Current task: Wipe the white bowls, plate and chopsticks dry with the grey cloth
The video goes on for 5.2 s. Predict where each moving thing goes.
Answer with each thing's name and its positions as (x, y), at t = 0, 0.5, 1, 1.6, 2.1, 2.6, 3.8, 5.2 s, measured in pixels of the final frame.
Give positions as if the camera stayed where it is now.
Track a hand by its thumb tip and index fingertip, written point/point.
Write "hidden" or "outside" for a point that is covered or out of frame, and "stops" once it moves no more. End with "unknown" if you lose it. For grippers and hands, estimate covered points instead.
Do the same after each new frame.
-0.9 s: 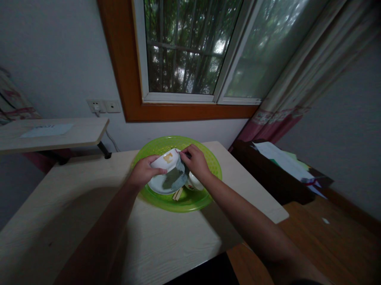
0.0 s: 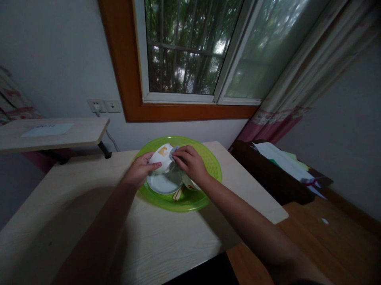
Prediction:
grey cloth: (174, 158) (170, 162) (173, 169) (170, 159) (175, 169) (172, 160) (163, 157) (165, 167)
left hand: (164, 165)/(165, 155) (164, 165)/(165, 155) (163, 164)/(163, 154) (165, 167)/(166, 156) (165, 169)/(166, 158) (164, 168)/(166, 157) (161, 165)/(163, 155) (156, 157)/(160, 147)
right hand: (175, 158)/(172, 156) (170, 170)/(164, 169) (179, 154)/(178, 154) (171, 167)/(164, 162) (181, 152)/(174, 146) (176, 161)/(167, 152) (172, 171)/(159, 163) (171, 167)/(163, 152)

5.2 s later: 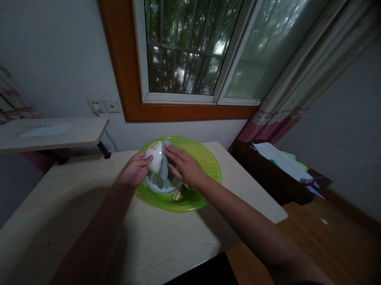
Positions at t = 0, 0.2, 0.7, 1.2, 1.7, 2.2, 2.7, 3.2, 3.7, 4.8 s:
grey cloth: (165, 167) (168, 169) (165, 167) (162, 174) (174, 158) (166, 165) (165, 167) (163, 169) (161, 170) (161, 167)
left hand: (156, 157)/(159, 147) (155, 156)/(158, 148) (151, 153)/(155, 145) (152, 153)/(155, 146) (158, 157)/(161, 150) (160, 160)/(163, 153) (159, 159)/(163, 152) (160, 160)/(164, 153) (161, 162)/(165, 153) (153, 155)/(156, 145)
right hand: (170, 167)/(163, 152) (171, 163)/(170, 148) (172, 163)/(174, 157) (170, 173)/(165, 169) (184, 155)/(183, 149) (170, 170)/(165, 167) (173, 162)/(165, 155) (172, 164)/(164, 155) (170, 167)/(162, 159) (170, 170)/(162, 163)

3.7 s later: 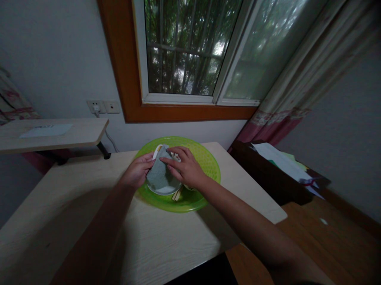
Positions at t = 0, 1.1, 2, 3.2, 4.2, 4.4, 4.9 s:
white bowl with floral pattern: (158, 154) (157, 153) (159, 152) (162, 151) (166, 156) (167, 159) (172, 163)
grey cloth: (161, 170) (160, 167) (165, 160) (172, 156) (185, 151) stops
left hand: (161, 163)/(164, 153) (152, 155)/(156, 146) (155, 158)/(157, 149) (158, 160)/(160, 150) (155, 161)/(158, 153) (156, 162)/(160, 156) (167, 172)/(163, 161)
right hand: (170, 167)/(161, 160) (170, 170)/(162, 163) (174, 157)/(173, 151) (175, 158)/(174, 161) (185, 149)/(180, 146) (186, 149)/(182, 147) (185, 148)/(182, 148)

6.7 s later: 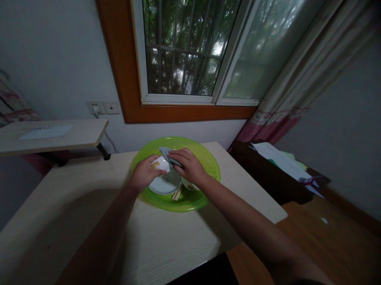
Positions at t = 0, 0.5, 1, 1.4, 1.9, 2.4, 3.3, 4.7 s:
grey cloth: (168, 155) (170, 154) (177, 153) (170, 153) (177, 154) (168, 153) (172, 153) (178, 153)
left hand: (166, 171)/(164, 161) (166, 172)/(163, 162) (165, 170)/(160, 161) (166, 170)/(160, 160) (160, 164)/(155, 154) (160, 164)/(154, 154) (163, 166)/(155, 156) (165, 171)/(159, 162)
right hand: (173, 164)/(166, 157) (174, 162)/(168, 155) (181, 157)/(174, 152) (176, 161)/(169, 155) (182, 157)/(175, 151) (175, 164)/(167, 157) (179, 160)/(171, 154) (182, 157)/(175, 150)

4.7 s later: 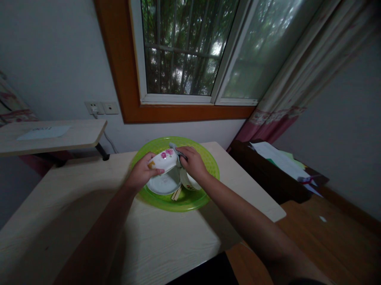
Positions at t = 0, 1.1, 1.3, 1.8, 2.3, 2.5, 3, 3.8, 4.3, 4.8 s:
grey cloth: (177, 153) (178, 153) (170, 151) (179, 154) (182, 157) (183, 159) (187, 155) (185, 160) (182, 162) (179, 154)
left hand: (164, 171)/(158, 162) (163, 168)/(156, 158) (164, 170)/(157, 160) (161, 167)/(154, 156) (157, 167)/(152, 155) (158, 169)/(154, 156) (162, 167)/(158, 153) (164, 169)/(158, 159) (165, 171)/(159, 163) (162, 166)/(154, 163)
right hand: (182, 157)/(174, 150) (181, 156)/(175, 149) (180, 159)/(171, 153) (180, 158)/(176, 150) (178, 166)/(174, 147) (179, 167)/(174, 148) (184, 166)/(180, 144) (182, 170)/(175, 151) (181, 173)/(171, 154) (181, 161)/(177, 146)

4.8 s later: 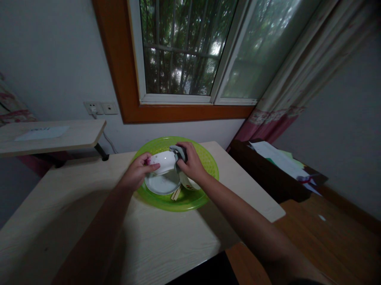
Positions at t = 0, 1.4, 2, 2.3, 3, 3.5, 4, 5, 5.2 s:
white bowl with floral pattern: (163, 163) (159, 159) (155, 153) (155, 153) (155, 153) (156, 154) stops
grey cloth: (179, 154) (171, 150) (170, 153) (170, 156) (168, 156) (169, 159) (166, 162) (170, 153) (169, 153)
left hand: (161, 166)/(153, 163) (157, 159)/(152, 158) (150, 154)/(148, 153) (148, 153)/(148, 150) (148, 153)/(151, 146) (150, 154)/(153, 147) (151, 155)/(155, 149) (158, 157)/(157, 153) (158, 157)/(157, 153)
right hand: (180, 161)/(176, 146) (175, 155)/(170, 148) (175, 157)/(168, 151) (174, 159)/(168, 152) (171, 164)/(165, 158) (173, 161)/(167, 153) (170, 165)/(162, 158) (175, 159)/(168, 150) (174, 162)/(166, 153)

